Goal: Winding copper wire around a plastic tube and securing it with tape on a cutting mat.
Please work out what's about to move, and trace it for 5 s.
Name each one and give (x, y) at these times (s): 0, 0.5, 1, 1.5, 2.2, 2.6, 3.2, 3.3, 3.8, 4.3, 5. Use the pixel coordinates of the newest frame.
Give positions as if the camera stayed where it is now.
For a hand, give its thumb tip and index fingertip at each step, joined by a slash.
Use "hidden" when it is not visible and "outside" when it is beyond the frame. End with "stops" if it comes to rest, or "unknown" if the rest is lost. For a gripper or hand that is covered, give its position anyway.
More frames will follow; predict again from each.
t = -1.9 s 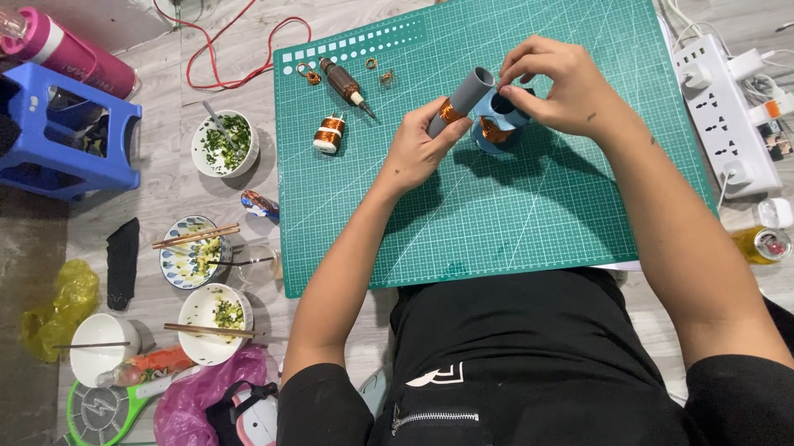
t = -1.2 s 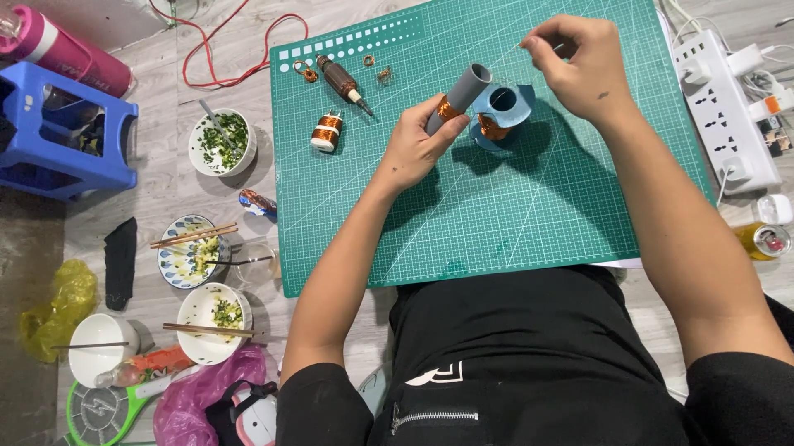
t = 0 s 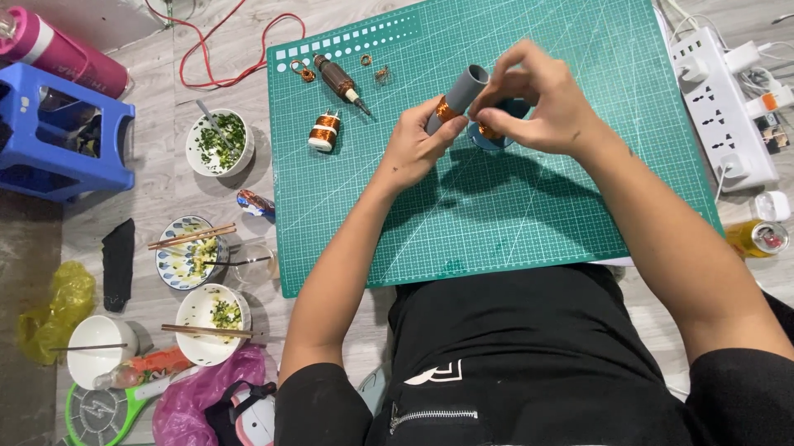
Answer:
gray plastic tube with copper winding: (453, 103) (457, 111) (466, 157) (461, 170) (464, 190) (466, 206) (444, 207) (445, 208) (419, 192) (410, 170) (361, 105)
blue spool of copper wire: (496, 123) (496, 123) (488, 114) (491, 114) (512, 95) (512, 90) (519, 67) (519, 66) (523, 70) (522, 71) (519, 89)
left hand: (465, 118)/(466, 123) (467, 127)/(451, 110) (458, 175)/(471, 146) (457, 181)/(464, 158) (458, 191)/(471, 175) (457, 205)/(472, 191) (431, 205)/(449, 191) (431, 204)/(449, 191) (409, 202)/(430, 175) (411, 181)/(411, 160) (378, 112)/(363, 89)
right hand: (481, 115)/(497, 81) (472, 122)/(470, 113) (468, 134)/(478, 131) (489, 142)/(472, 124) (482, 117)/(500, 64) (494, 79)/(523, 79) (506, 59)/(536, 59) (505, 62)/(535, 61) (508, 77)/(540, 70) (512, 83)/(541, 78) (502, 110)/(530, 93)

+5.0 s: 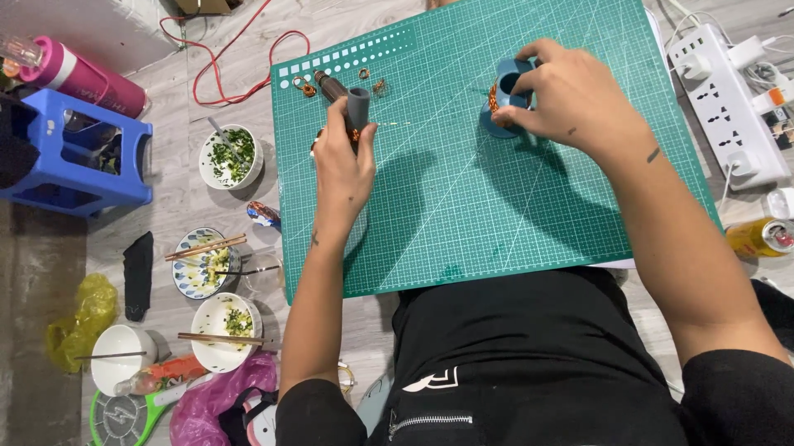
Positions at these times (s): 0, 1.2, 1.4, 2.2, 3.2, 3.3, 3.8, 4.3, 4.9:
gray plastic tube with copper winding: (356, 120) (453, 124) (457, 124) (454, 123) (449, 122) (450, 123) (445, 122) (462, 119) (471, 131)
blue spool of copper wire: (506, 99) (490, 128) stops
left hand: (372, 126)/(357, 105) (484, 127)/(478, 107) (489, 134)/(482, 100) (486, 141)/(474, 84) (494, 128)/(467, 132) (494, 129)/(467, 136) (483, 126)/(471, 121) (502, 130)/(471, 137) (494, 144)/(481, 107)
right hand: (494, 119)/(521, 101) (512, 110)/(509, 96) (510, 84)/(512, 89) (504, 65)/(503, 73) (487, 87)/(486, 96) (481, 96)/(481, 103) (493, 144)/(488, 146) (495, 154)/(495, 155) (526, 142)/(532, 140)

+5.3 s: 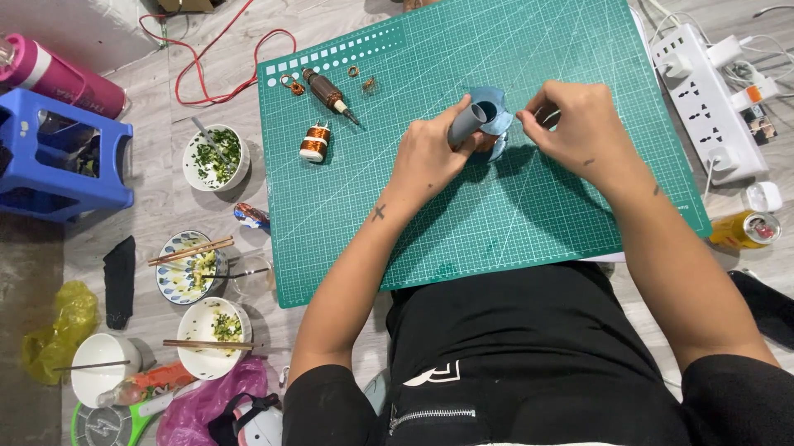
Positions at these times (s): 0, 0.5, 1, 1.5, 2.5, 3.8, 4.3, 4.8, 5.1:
right hand: (520, 115)/(529, 117) (509, 98)/(518, 98) (506, 88)/(512, 93) (503, 86)/(512, 91) (511, 88)/(519, 95) (492, 91)/(503, 95) (506, 110)/(502, 121) (491, 118)/(487, 106) (491, 125)/(488, 109)

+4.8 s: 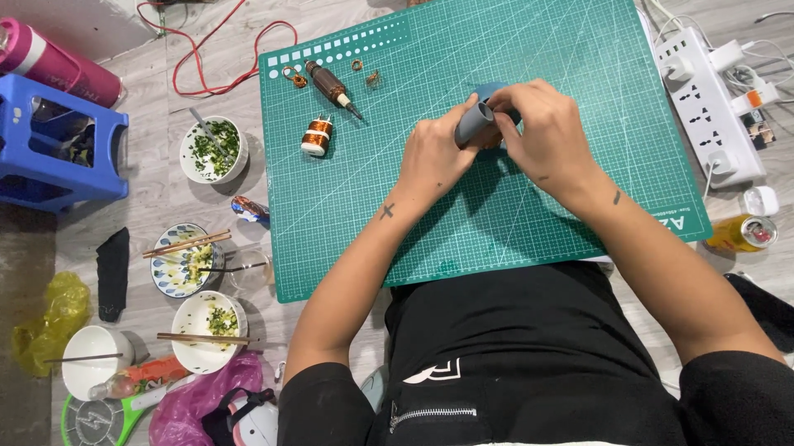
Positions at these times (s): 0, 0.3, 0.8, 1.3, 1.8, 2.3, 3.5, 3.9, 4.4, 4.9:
gray plastic tube with copper winding: (471, 125) (471, 125) (469, 125) (468, 125) (460, 124) (453, 125) (454, 124) (422, 116) (297, 134) (88, 157)
blue spool of copper wire: (491, 119) (491, 119) (491, 119) (491, 119) (491, 119) (491, 119) (491, 119) (487, 123) (507, 86) (547, 47)
left hand: (478, 136)/(475, 96) (484, 137)/(474, 95) (482, 133)/(473, 97) (487, 132)/(474, 96) (488, 135)/(479, 105) (477, 133)/(472, 97) (476, 132)/(475, 113) (454, 123)/(449, 113) (335, 120)/(328, 129) (136, 130)/(112, 145)
right hand: (497, 115)/(493, 103) (497, 121)/(494, 105) (518, 100)/(508, 96) (506, 119)/(501, 114) (511, 136)/(497, 127) (500, 141)/(491, 134) (508, 112)/(521, 130) (489, 126)/(498, 112) (509, 74)/(533, 87) (547, 30)/(564, 57)

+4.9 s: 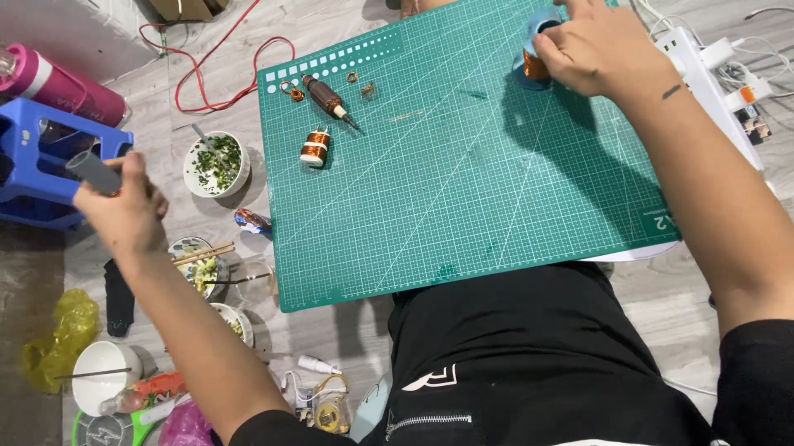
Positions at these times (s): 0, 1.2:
gray plastic tube with copper winding: (99, 176) (400, 112)
left hand: (145, 149)/(122, 164) (397, 84)/(409, 83)
right hand: (538, 38)/(556, 63) (440, 121)/(436, 121)

